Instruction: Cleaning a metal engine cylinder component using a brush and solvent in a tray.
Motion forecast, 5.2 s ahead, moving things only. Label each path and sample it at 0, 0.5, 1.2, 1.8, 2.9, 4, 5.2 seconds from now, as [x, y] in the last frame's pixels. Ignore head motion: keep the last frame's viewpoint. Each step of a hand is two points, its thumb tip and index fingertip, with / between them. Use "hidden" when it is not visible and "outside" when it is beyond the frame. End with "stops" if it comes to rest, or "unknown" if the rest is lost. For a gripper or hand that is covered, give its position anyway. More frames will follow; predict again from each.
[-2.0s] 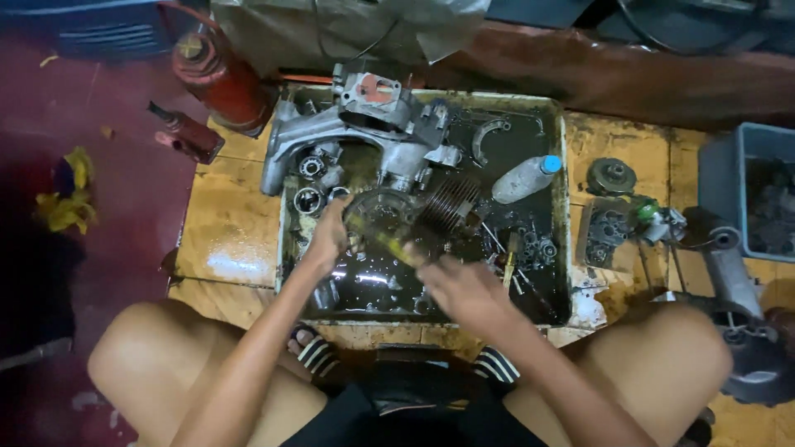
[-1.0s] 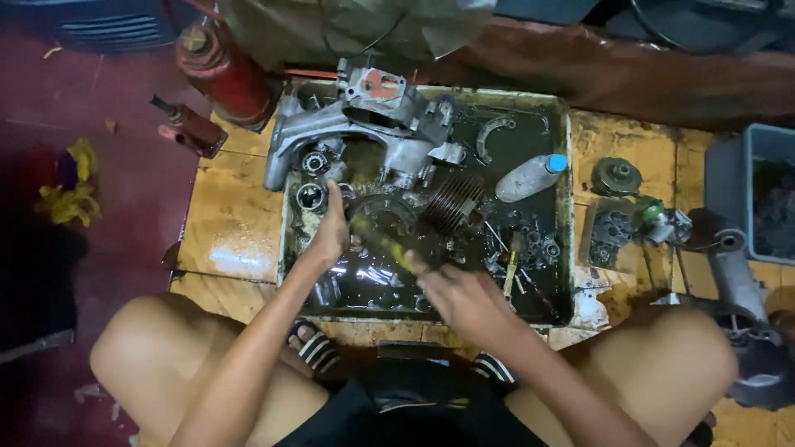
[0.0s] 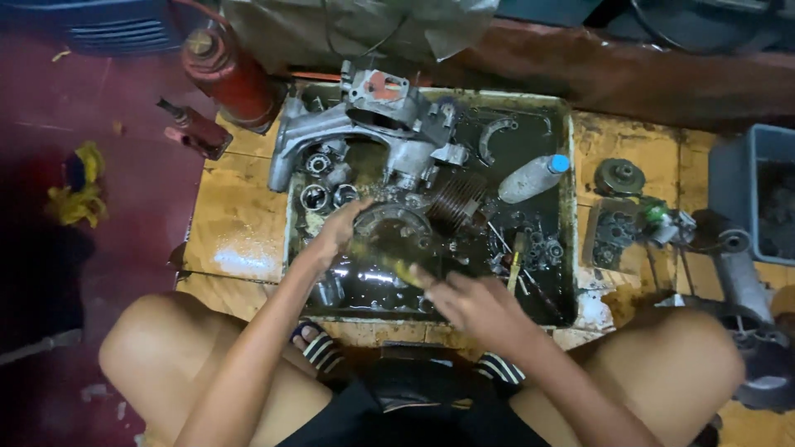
yellow-handled wire brush: [393, 264] [403, 257] [404, 254] [406, 256] [410, 254] [469, 217] [397, 255]
curved metal brake shoe: [390, 212] [397, 226] [397, 222] [394, 226] [395, 223] [374, 229] [381, 242]
left hand: [366, 180]/[359, 195] [384, 210]/[368, 217] [395, 202]/[379, 215] [374, 210]/[375, 223] [378, 206]/[373, 219] [379, 201]/[369, 206] [403, 228]/[419, 242]
right hand: [442, 283]/[433, 274] [447, 288]/[443, 279] [454, 283]/[437, 268] [450, 286]/[432, 268] [450, 283]/[443, 273] [474, 258]/[479, 236] [425, 276]/[432, 269]

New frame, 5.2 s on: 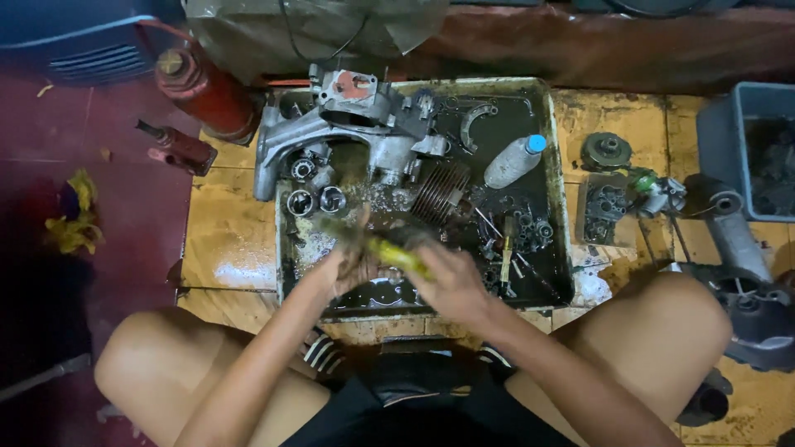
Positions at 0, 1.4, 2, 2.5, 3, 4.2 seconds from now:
yellow-handled wire brush: [376, 247] [381, 239] [387, 239] [389, 228] [380, 259] [390, 218]
curved metal brake shoe: [360, 236] [357, 197] [351, 203] [351, 213] [363, 216] [347, 199]
left hand: [380, 220]/[399, 232] [336, 185]/[349, 202] [344, 186]/[347, 199] [345, 188]/[341, 203] [348, 205]/[354, 213] [334, 181]/[339, 202]
right hand: [406, 265]/[413, 257] [424, 265]/[422, 262] [420, 266]/[419, 267] [428, 264]/[425, 262] [421, 280]/[420, 280] [414, 250]/[413, 245]

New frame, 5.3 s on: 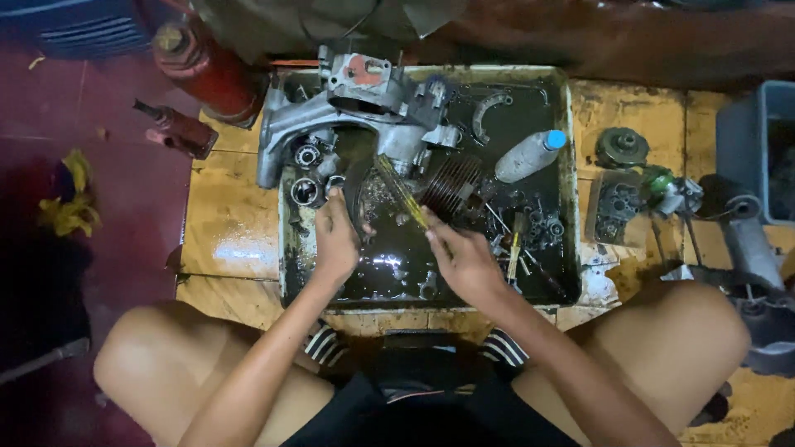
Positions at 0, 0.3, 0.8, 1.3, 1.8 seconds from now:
yellow-handled wire brush: [405, 197] [403, 216] [397, 218] [405, 207] [445, 214]
curved metal brake shoe: [353, 189] [352, 197] [353, 202] [358, 184] [346, 217]
left hand: [333, 187]/[356, 202] [338, 184]/[354, 203] [334, 183]/[355, 203] [334, 176]/[340, 186] [315, 216]/[359, 226]
right hand: [423, 248]/[412, 231] [427, 252]/[427, 253] [426, 249]/[421, 247] [433, 255]/[427, 222] [463, 280]/[453, 268]

